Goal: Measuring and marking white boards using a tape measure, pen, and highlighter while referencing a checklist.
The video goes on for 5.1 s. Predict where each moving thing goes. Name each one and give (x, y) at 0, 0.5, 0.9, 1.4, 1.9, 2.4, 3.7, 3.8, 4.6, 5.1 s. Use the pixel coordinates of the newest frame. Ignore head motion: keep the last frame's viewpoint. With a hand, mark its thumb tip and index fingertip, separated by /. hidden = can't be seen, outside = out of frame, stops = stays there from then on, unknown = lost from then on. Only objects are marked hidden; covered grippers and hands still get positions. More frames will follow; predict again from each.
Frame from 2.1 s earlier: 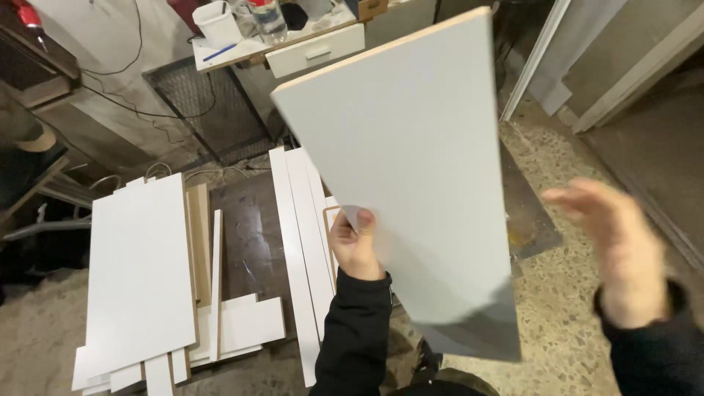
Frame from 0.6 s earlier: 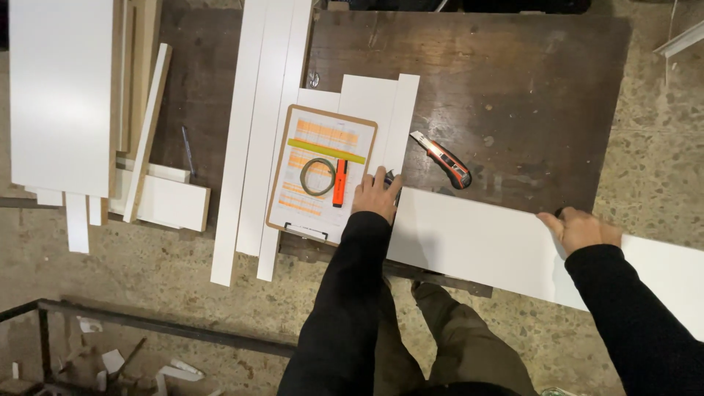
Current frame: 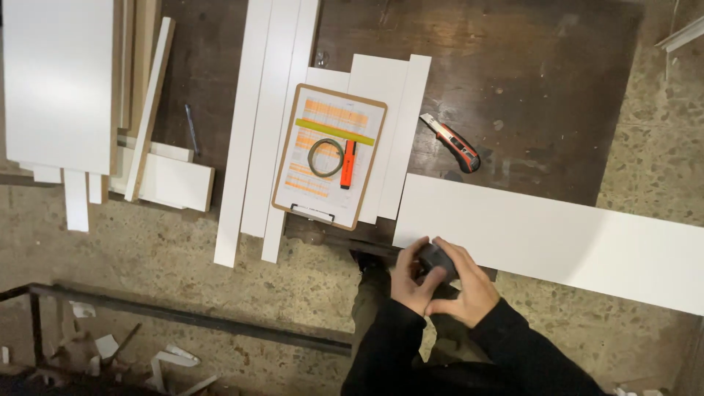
tape measure: (436, 263) (445, 293) (458, 281) (441, 256) (383, 225) (319, 210) (349, 226) (349, 225) (344, 224) (338, 222)
left hand: (441, 272)/(418, 237) (418, 284)/(415, 280) (417, 243)/(415, 241) (463, 284)/(449, 227) (395, 238)/(389, 222) (329, 219)/(324, 204) (360, 232)/(350, 215) (360, 231)/(349, 214) (354, 229)/(344, 210) (348, 223)/(342, 209)
right hand: (429, 301)/(442, 237) (439, 304)/(446, 272) (436, 295)/(461, 263) (471, 242)/(453, 234) (518, 236)/(508, 241) (566, 263)/(555, 267) (431, 244)/(443, 230) (417, 236)/(426, 224) (396, 233)/(407, 227) (388, 260)/(400, 234)

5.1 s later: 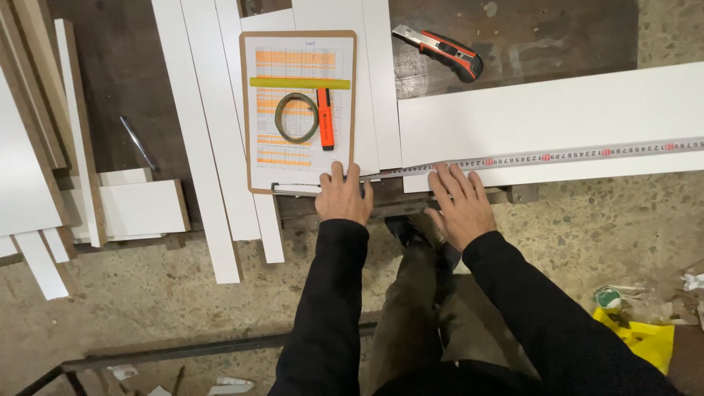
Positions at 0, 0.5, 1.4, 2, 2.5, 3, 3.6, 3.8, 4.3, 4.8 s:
tape measure: (354, 187) (345, 182) (342, 188) (340, 190) (339, 190) (338, 190) (338, 189) (352, 191) (412, 222) (347, 198)
clipboard with checklist: (299, 112) (299, 112) (299, 112) (299, 112) (299, 112) (299, 112) (299, 112) (293, 117) (245, 88) (245, 88)
left hand: (365, 185)/(353, 171) (358, 180)/(344, 173) (358, 184)/(351, 183) (356, 185)/(349, 186) (355, 185)/(349, 186) (352, 183)/(347, 186) (360, 186)/(349, 184) (371, 193)/(355, 187) (420, 227)/(406, 206) (357, 196)/(343, 184)
right hand: (427, 209)/(432, 175) (401, 222)/(413, 179) (389, 225)/(403, 179) (383, 224)/(407, 180) (383, 224)/(401, 177) (382, 223)/(402, 177) (385, 225)/(404, 178) (395, 222)/(415, 174) (612, 167)/(557, 174) (451, 122)/(440, 145)

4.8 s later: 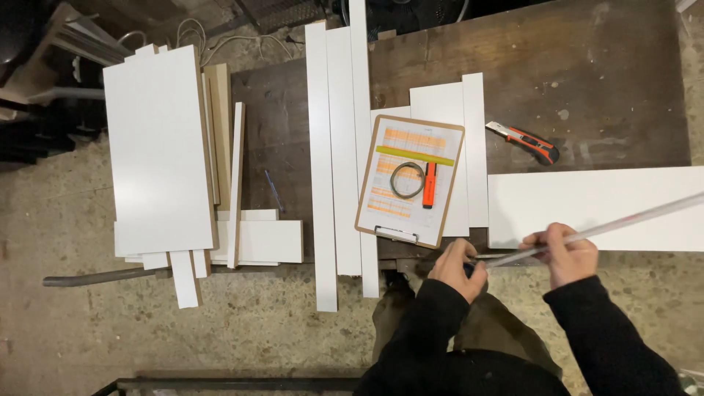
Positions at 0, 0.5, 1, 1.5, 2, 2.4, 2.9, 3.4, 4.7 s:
tape measure: (466, 267) (363, 226) (326, 187) (327, 191) (340, 212) (402, 242) (418, 271) (486, 325) (489, 304)
clipboard with checklist: (410, 180) (407, 169) (405, 167) (405, 167) (403, 156) (410, 156) stops
green tape roll: (408, 180) (408, 180) (408, 180) (391, 181) (382, 182) stops
orange highlighter: (429, 185) (429, 185) (427, 178) (424, 171) stops
left hand: (484, 268)/(470, 257) (374, 219)/(365, 216) (331, 182)/(324, 181) (333, 185)/(326, 184) (345, 204)/(341, 199) (399, 228)/(399, 220) (423, 263)/(413, 257) (395, 207)/(398, 212) (467, 225)/(480, 208)
right hand: (559, 224)/(547, 239) (419, 234)/(424, 232) (413, 197)/(427, 194) (386, 196)/(385, 184) (392, 223)/(400, 206) (389, 253)/(408, 223) (408, 281)/(418, 243) (475, 331)/(479, 312) (488, 294)/(487, 294)

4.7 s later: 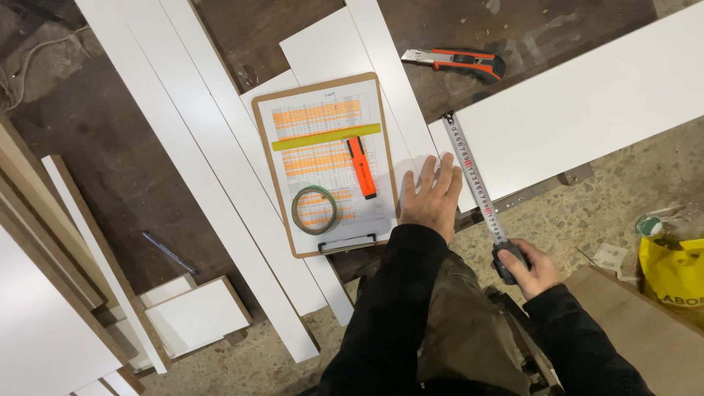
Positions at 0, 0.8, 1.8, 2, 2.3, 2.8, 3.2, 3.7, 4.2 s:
tape measure: (509, 262) (498, 262) (498, 268) (497, 270) (497, 277) (500, 282) (498, 281) (511, 282) (513, 274)
left hand: (448, 197)/(453, 168) (431, 203)/(453, 162) (429, 201)/(455, 162) (430, 202)/(453, 165) (433, 193)/(459, 164) (435, 196)/(462, 169) (432, 192)/(458, 169) (467, 195)/(472, 165) (463, 188)/(464, 159)
right hand: (504, 254)/(500, 249) (486, 262)/(497, 249) (484, 267)/(502, 252) (482, 269)/(503, 243) (483, 275)/(503, 254) (486, 282)/(509, 252) (483, 282)/(506, 256) (493, 281)/(517, 259) (496, 273)/(526, 257)

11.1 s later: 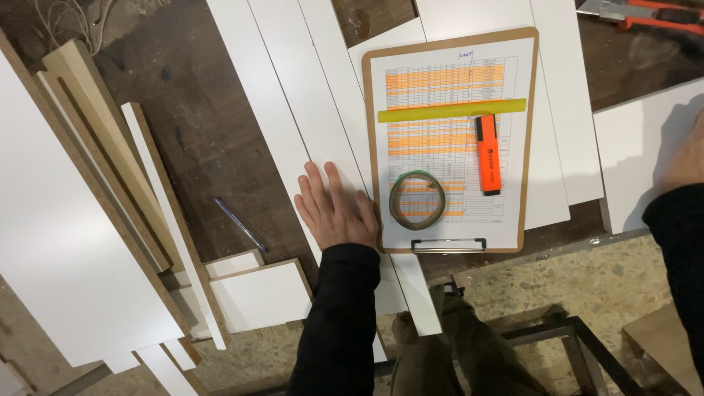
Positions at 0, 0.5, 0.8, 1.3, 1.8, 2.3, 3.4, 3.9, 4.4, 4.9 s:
orange highlighter: (487, 154) (487, 154) (487, 154) (493, 148) (588, 155) (587, 145) stops
yellow ruler strip: (452, 110) (452, 110) (452, 110) (452, 110) (452, 110) (458, 98) (455, 114) (454, 110) (456, 101) (463, 79)

